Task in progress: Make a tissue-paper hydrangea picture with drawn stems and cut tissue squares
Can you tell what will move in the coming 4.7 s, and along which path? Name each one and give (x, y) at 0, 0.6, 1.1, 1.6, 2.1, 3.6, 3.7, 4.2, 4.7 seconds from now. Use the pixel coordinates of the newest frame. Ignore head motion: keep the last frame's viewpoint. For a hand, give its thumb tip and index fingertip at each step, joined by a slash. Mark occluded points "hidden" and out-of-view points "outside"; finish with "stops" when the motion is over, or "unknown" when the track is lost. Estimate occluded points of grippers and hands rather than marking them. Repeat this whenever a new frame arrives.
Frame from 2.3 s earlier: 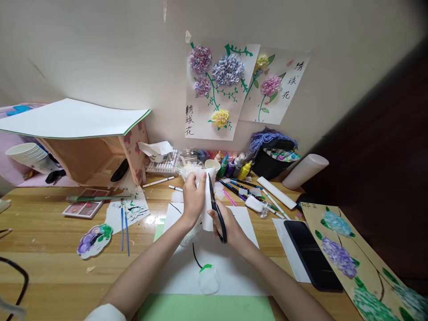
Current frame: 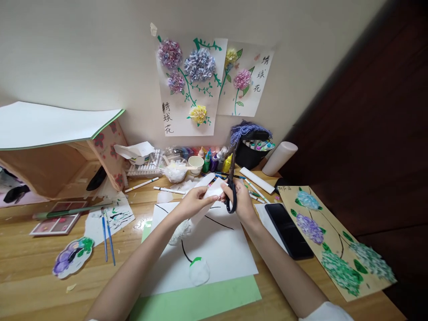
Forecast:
black scissors: (231, 183) (242, 228) (239, 225) (239, 224) (239, 226) (247, 218) (250, 216) (239, 229) (237, 227)
folded white tissue strip: (214, 190) (223, 187) (224, 194) (223, 195) (224, 196) (231, 221) (232, 218) (220, 190) (224, 197)
left hand: (220, 195)/(212, 202) (222, 191)/(212, 196) (223, 199)/(210, 203) (222, 198)/(211, 203) (222, 196)/(211, 204) (236, 221)/(224, 226) (234, 218)/(221, 222) (217, 190)/(207, 198) (220, 196)/(212, 202)
right hand: (220, 182)/(222, 184) (251, 226)/(233, 232) (241, 224)/(232, 231) (244, 222)/(235, 231) (237, 228)/(234, 233) (237, 216)/(236, 218) (239, 213)/(240, 215) (244, 225)/(229, 234) (236, 227)/(231, 234)

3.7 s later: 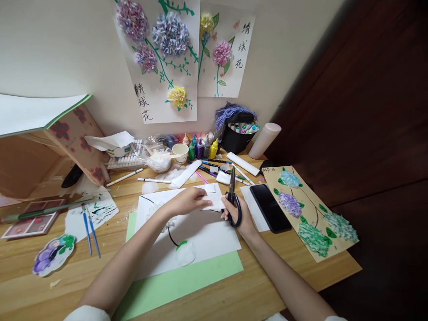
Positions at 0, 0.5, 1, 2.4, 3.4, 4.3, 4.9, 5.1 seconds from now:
black scissors: (232, 199) (220, 213) (219, 210) (220, 210) (218, 212) (217, 211) (217, 211) (221, 208)
folded white tissue strip: (214, 202) (201, 176) (206, 183) (203, 186) (203, 176) (205, 181) (205, 187) hidden
left hand: (215, 202)/(203, 208) (197, 176)/(189, 185) (202, 182)/(195, 190) (205, 185)/(195, 193) (197, 175)/(193, 180) (204, 180)/(198, 187) (205, 186)/(200, 192) (199, 185)/(196, 186)
right hand: (220, 197)/(223, 199) (224, 208)/(212, 218) (217, 211)/(214, 218) (214, 209)/(216, 217) (225, 207)/(211, 219) (213, 214)/(212, 218) (212, 208)/(212, 219) (222, 201)/(215, 215)

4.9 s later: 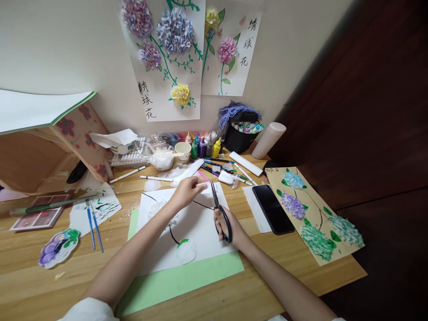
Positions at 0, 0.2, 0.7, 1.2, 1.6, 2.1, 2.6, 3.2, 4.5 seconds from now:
black scissors: (219, 210) (223, 208) (225, 206) (224, 211) (221, 213) (222, 211) (221, 212) (230, 200) (219, 211)
folded white tissue strip: (188, 172) (188, 172) (194, 168) (203, 166) (211, 183) (208, 184) (208, 187) (216, 198) (206, 183)
left hand: (207, 185)/(202, 191) (201, 184)/(198, 185) (192, 171)/(190, 168) (195, 165)/(195, 170) (205, 181)/(201, 188) (203, 181)/(200, 188) (205, 185)/(197, 192) (216, 197)/(204, 202) (204, 183)/(193, 190)
right hand: (214, 207)/(213, 218) (224, 201)/(217, 215) (224, 198)/(218, 212) (228, 207)/(215, 217) (222, 209)/(213, 218) (221, 211)/(217, 218) (223, 212)/(214, 220) (221, 199)/(225, 213) (214, 213)/(214, 218)

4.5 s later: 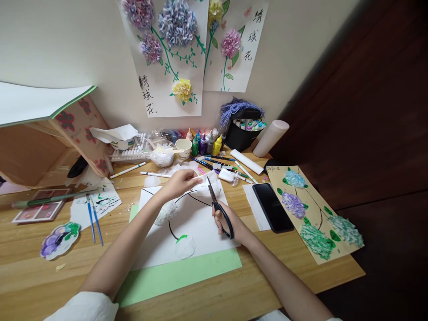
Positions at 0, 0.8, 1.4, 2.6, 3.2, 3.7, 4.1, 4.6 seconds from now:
black scissors: (218, 208) (226, 198) (217, 209) (218, 208) (223, 205) (228, 203) (225, 207) (212, 211)
folded white tissue strip: (206, 179) (211, 197) (203, 171) (211, 182) (204, 186) hidden hidden hidden
left hand: (204, 179)/(193, 186) (216, 194)/(204, 199) (203, 172)/(195, 179) (208, 178)/(201, 187) (205, 185)/(198, 191) (205, 202)/(205, 186) (140, 207)/(142, 205) (140, 242)/(134, 233)
right hand: (213, 209)/(213, 215) (217, 198)/(220, 211) (225, 211)/(209, 216) (214, 209)/(212, 215) (224, 199)/(216, 212) (230, 195)/(220, 208) (215, 204)/(220, 209) (211, 209)/(215, 214)

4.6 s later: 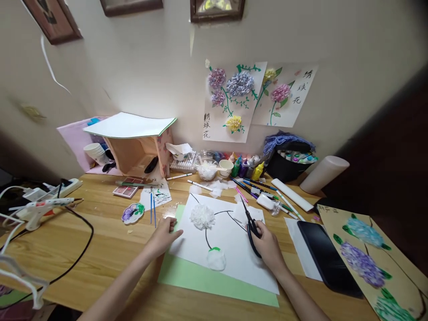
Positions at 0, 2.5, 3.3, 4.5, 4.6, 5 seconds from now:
black scissors: (251, 226) (183, 206) (182, 196) stops
white sheet with drawn stems and tissue flower: (219, 235) (129, 126) stops
pile of white tissue squares: (242, 214) (242, 214) (242, 214) (242, 214) (242, 214) (227, 225)
right hand: (248, 226)/(251, 233) (193, 208)/(193, 206) (206, 197)/(203, 195) (241, 208)/(236, 207) (242, 207)/(236, 207) (231, 216)/(226, 206)

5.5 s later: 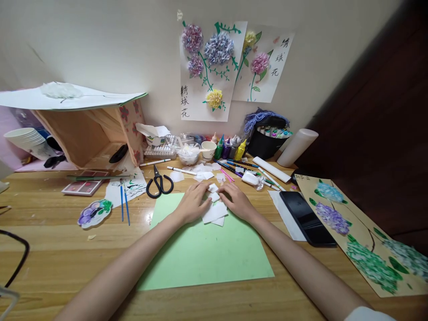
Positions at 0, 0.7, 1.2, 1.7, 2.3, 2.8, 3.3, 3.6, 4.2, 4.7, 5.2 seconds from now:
pile of white tissue squares: (215, 210) (219, 217) (209, 220) stops
small white tissue square: (221, 177) (216, 174) (209, 188) (206, 190) (213, 190) (207, 192) (207, 193) (207, 194) (207, 196) (209, 189) (204, 184)
left hand: (212, 199)/(214, 185) (219, 216)/(226, 210) (210, 195)/(210, 198) (204, 192)/(206, 200) (209, 199)/(206, 197) (207, 195)/(204, 194) (205, 194)/(203, 196) (205, 195)/(204, 196) (208, 197)/(206, 197) (197, 187)/(198, 189) (194, 182)/(195, 184)
right hand: (222, 194)/(217, 194) (214, 177)/(214, 176) (214, 190)/(213, 189) (213, 194)/(210, 192) (216, 189)/(219, 186) (213, 192)/(210, 189) (211, 195)/(209, 189) (210, 197)/(209, 189) (209, 197)/(211, 192) (215, 191)/(217, 189) (213, 192)/(209, 184)

